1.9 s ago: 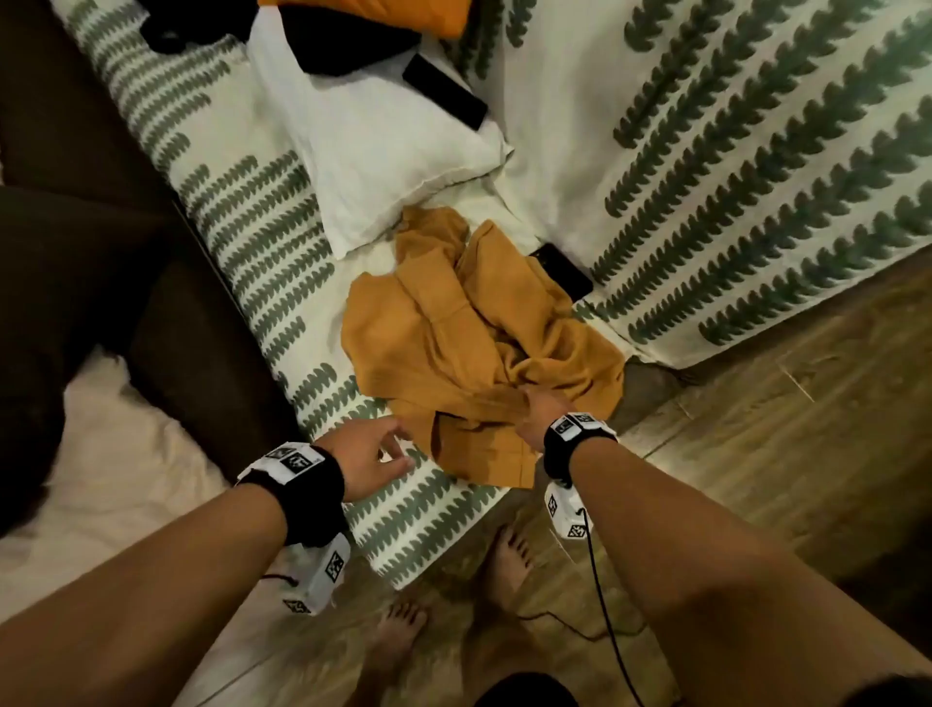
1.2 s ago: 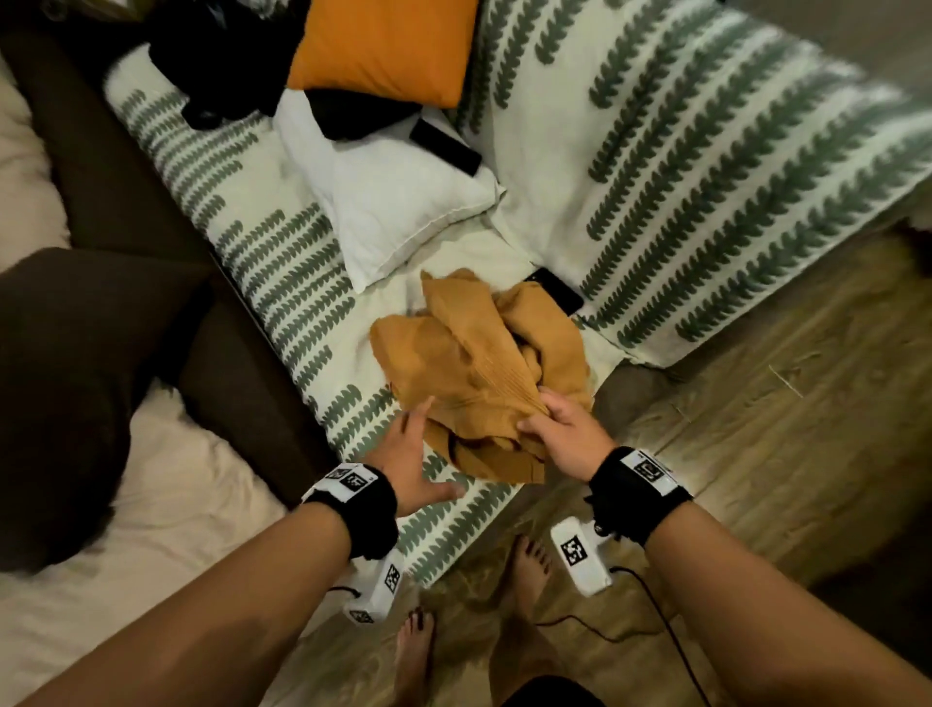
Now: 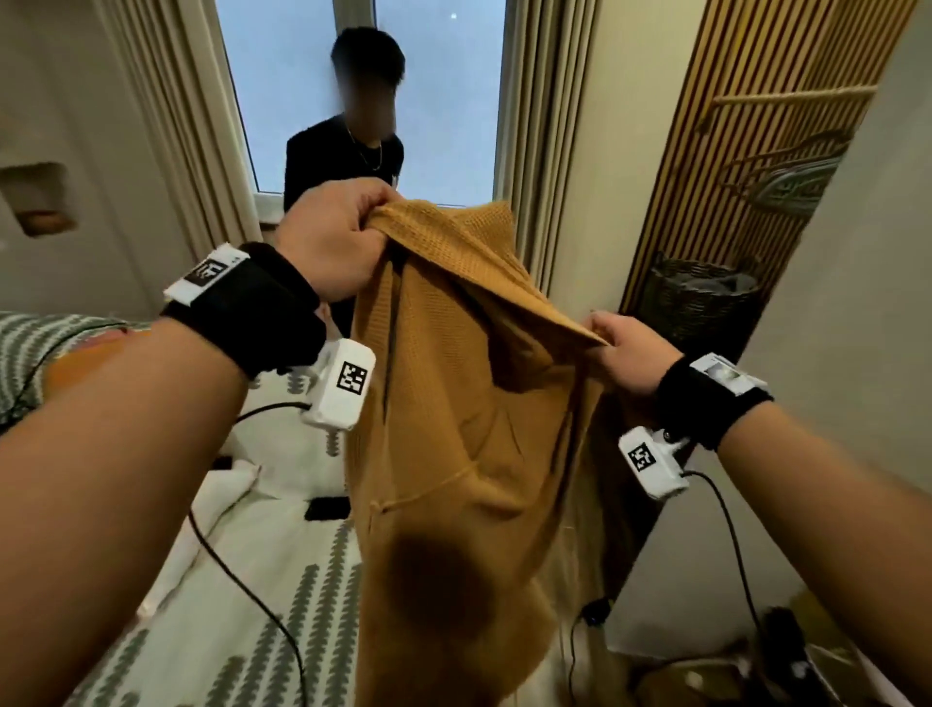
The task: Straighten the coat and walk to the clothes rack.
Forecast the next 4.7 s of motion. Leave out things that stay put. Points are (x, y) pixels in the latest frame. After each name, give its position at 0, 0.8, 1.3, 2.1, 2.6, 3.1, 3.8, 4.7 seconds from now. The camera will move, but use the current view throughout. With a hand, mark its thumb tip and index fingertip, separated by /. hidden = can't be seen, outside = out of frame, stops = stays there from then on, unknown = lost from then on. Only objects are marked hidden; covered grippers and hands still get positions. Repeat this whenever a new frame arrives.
mustard-brown waffle-knit coat: (459, 452) (630, 450) (605, 459) (715, 591) (791, 578) (730, 516) (569, 372) (560, 291)
left hand: (391, 229)/(413, 227) (480, 252)/(500, 268) (467, 237)/(467, 272) (718, 512)/(725, 481) (761, 481)/(723, 442) (716, 422)/(691, 389) (572, 346)/(557, 328) (562, 277)/(560, 266)
right hand: (592, 342)/(585, 341) (717, 281)/(700, 276) (747, 359)/(737, 364) (710, 493)/(696, 485) (789, 443)/(770, 415) (738, 468)/(703, 418) (568, 329)/(567, 324) (611, 311)/(609, 311)

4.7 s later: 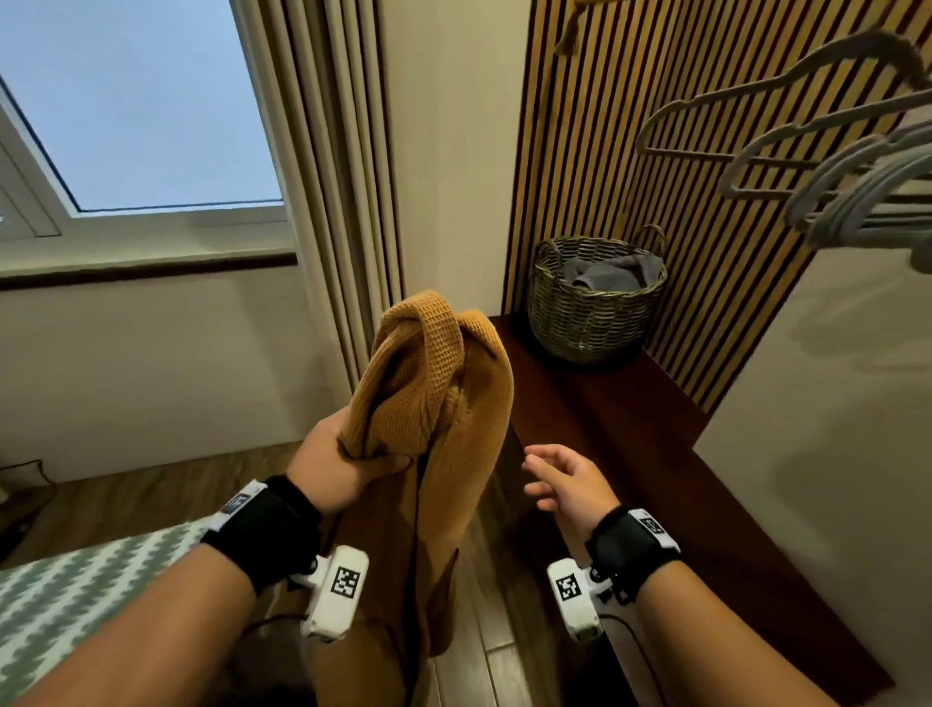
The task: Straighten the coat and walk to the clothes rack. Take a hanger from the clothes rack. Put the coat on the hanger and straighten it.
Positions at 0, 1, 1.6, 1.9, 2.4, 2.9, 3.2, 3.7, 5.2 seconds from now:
mustard-brown waffle-knit coat: (415, 496) (506, 263) (539, 239) (546, 210) (544, 169) (552, 203) (547, 216) (544, 222) (494, 250)
gray hanger with metal hook: (779, 109) (779, 109) (779, 109) (779, 109) (783, 39) (627, 153) (602, 205) (640, 150) (527, 248)
left hand: (413, 460)/(403, 413) (510, 256)/(529, 217) (557, 224)/(577, 208) (557, 200)/(571, 176) (553, 163)/(559, 148) (587, 189)/(577, 165) (581, 222)/(575, 193) (565, 223)/(583, 223) (611, 213)/(613, 225)
right hand: (528, 458)/(524, 453) (561, 201)/(575, 196) (578, 182)/(584, 186) (694, 83)/(751, 143) (703, 67)/(723, 75) (570, 167)/(576, 184) (585, 186)/(574, 199) (567, 184)/(573, 193) (470, 252)/(480, 224)

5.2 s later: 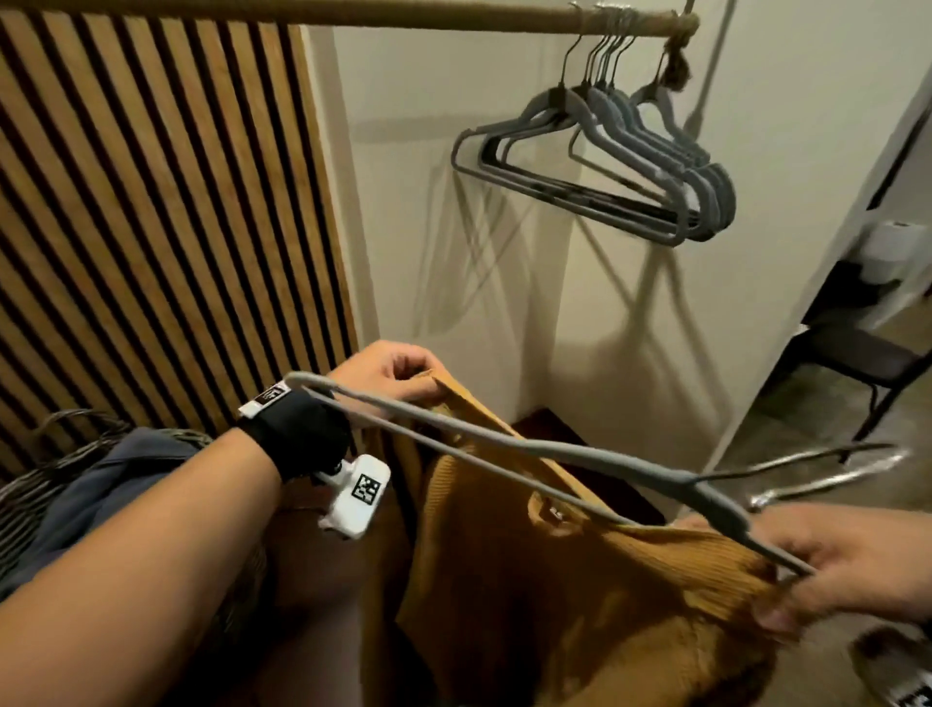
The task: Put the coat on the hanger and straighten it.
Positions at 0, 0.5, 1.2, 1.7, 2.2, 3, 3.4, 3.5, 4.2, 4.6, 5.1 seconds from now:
mustard-brown waffle-knit coat: (561, 598) (477, 567) (486, 559) (522, 578) (526, 568) (457, 536) (371, 535) (368, 553) (447, 555) (457, 547) (500, 491)
gray hanger with metal hook: (641, 488) (708, 482) (635, 506) (550, 501) (571, 445) (462, 325) (274, 324) (254, 359) (427, 415) (433, 384) (487, 343)
left hand: (450, 381)/(451, 390) (458, 353)/(464, 365) (457, 341)/(464, 343) (502, 356)/(512, 363) (508, 366)/(518, 354) (390, 302)/(402, 287) (191, 315)/(201, 296) (159, 353)/(174, 328) (361, 418)/(359, 393) (360, 388)/(363, 371) (360, 295)/(367, 283)
right hand: (733, 597)/(686, 570) outside (733, 597)/(664, 575) (647, 587)/(628, 609) (663, 528)/(620, 510) (545, 562)/(521, 517) (512, 453)/(517, 458) (531, 391)/(532, 396) (537, 267)/(541, 276) (520, 357)/(517, 323) (558, 340)/(538, 320)

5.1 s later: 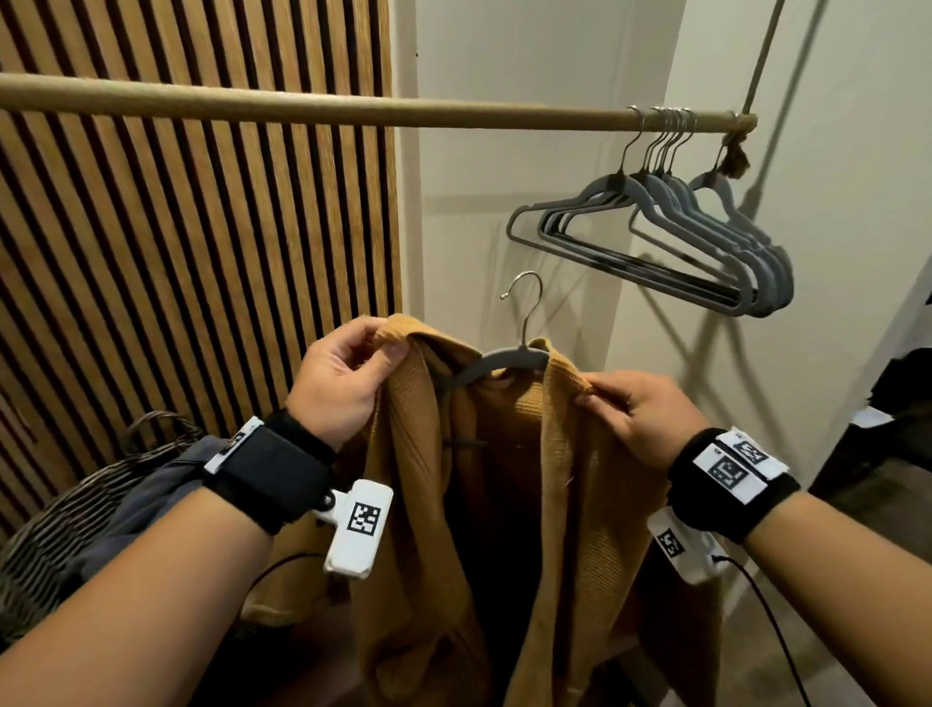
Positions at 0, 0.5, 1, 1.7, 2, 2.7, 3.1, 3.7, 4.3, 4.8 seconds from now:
mustard-brown waffle-knit coat: (510, 532) (539, 531) (527, 519) (540, 491) (541, 452) (584, 475) (609, 481) (597, 477) (584, 466) (600, 456)
gray hanger with metal hook: (513, 394) (544, 376) (525, 353) (540, 297) (553, 232) (589, 296) (631, 314) (622, 313) (559, 283) (587, 273)
left hand: (407, 341)/(413, 332) (471, 386)/(467, 352) (449, 359)/(452, 340) (451, 355)/(424, 288) (494, 372)/(480, 378) (453, 299)/(435, 234) (476, 310)/(482, 315) (509, 293)/(511, 298) (457, 272)/(458, 277) (498, 260)/(493, 268)
right hand: (581, 398)/(564, 378) (611, 389)/(596, 374) (654, 378)/(628, 343) (635, 312)/(634, 300) (655, 252)/(662, 240) (675, 318)/(680, 309) (723, 338)/(715, 331) (725, 335)/(714, 327) (794, 334)/(750, 334) (790, 317)/(757, 286)

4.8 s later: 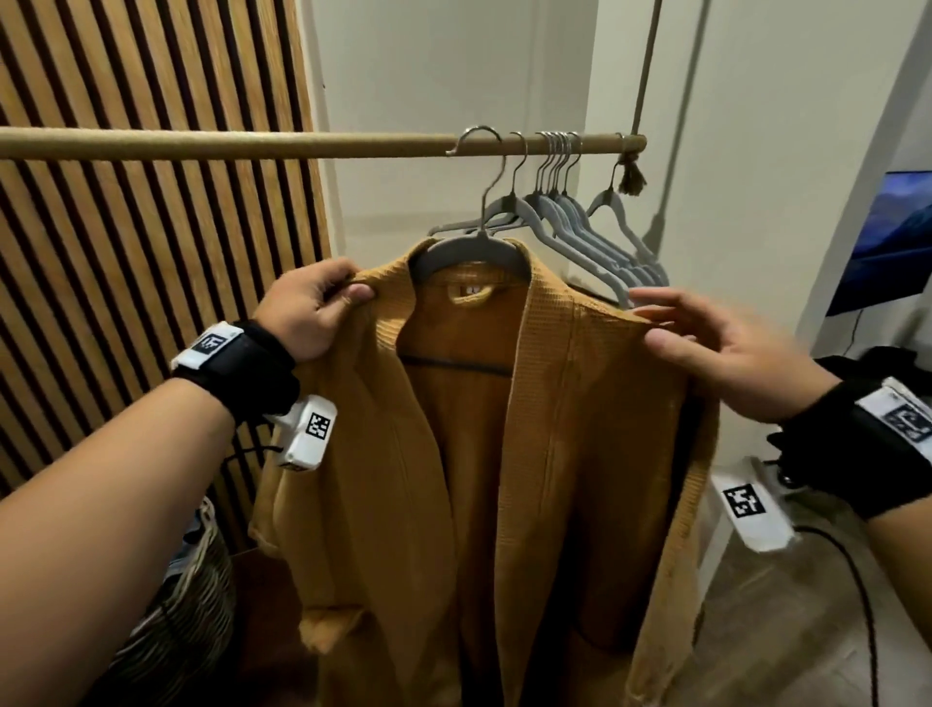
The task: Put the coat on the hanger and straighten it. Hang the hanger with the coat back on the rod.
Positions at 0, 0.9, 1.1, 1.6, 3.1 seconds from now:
mustard-brown waffle-knit coat: (488, 481) (433, 434) (418, 406) (380, 406) (338, 425)
gray hanger with metal hook: (469, 296) (431, 287) (415, 250) (381, 239) (344, 251)
left hand: (373, 287)/(374, 294) (391, 274)/(396, 284) (378, 234)/(385, 235) (371, 225)/(378, 230) (371, 261)/(371, 235)
right hand: (641, 335)/(618, 304) (495, 300)/(495, 306) (450, 255)/(459, 264) (383, 251)/(397, 261) (383, 291)/(402, 272)

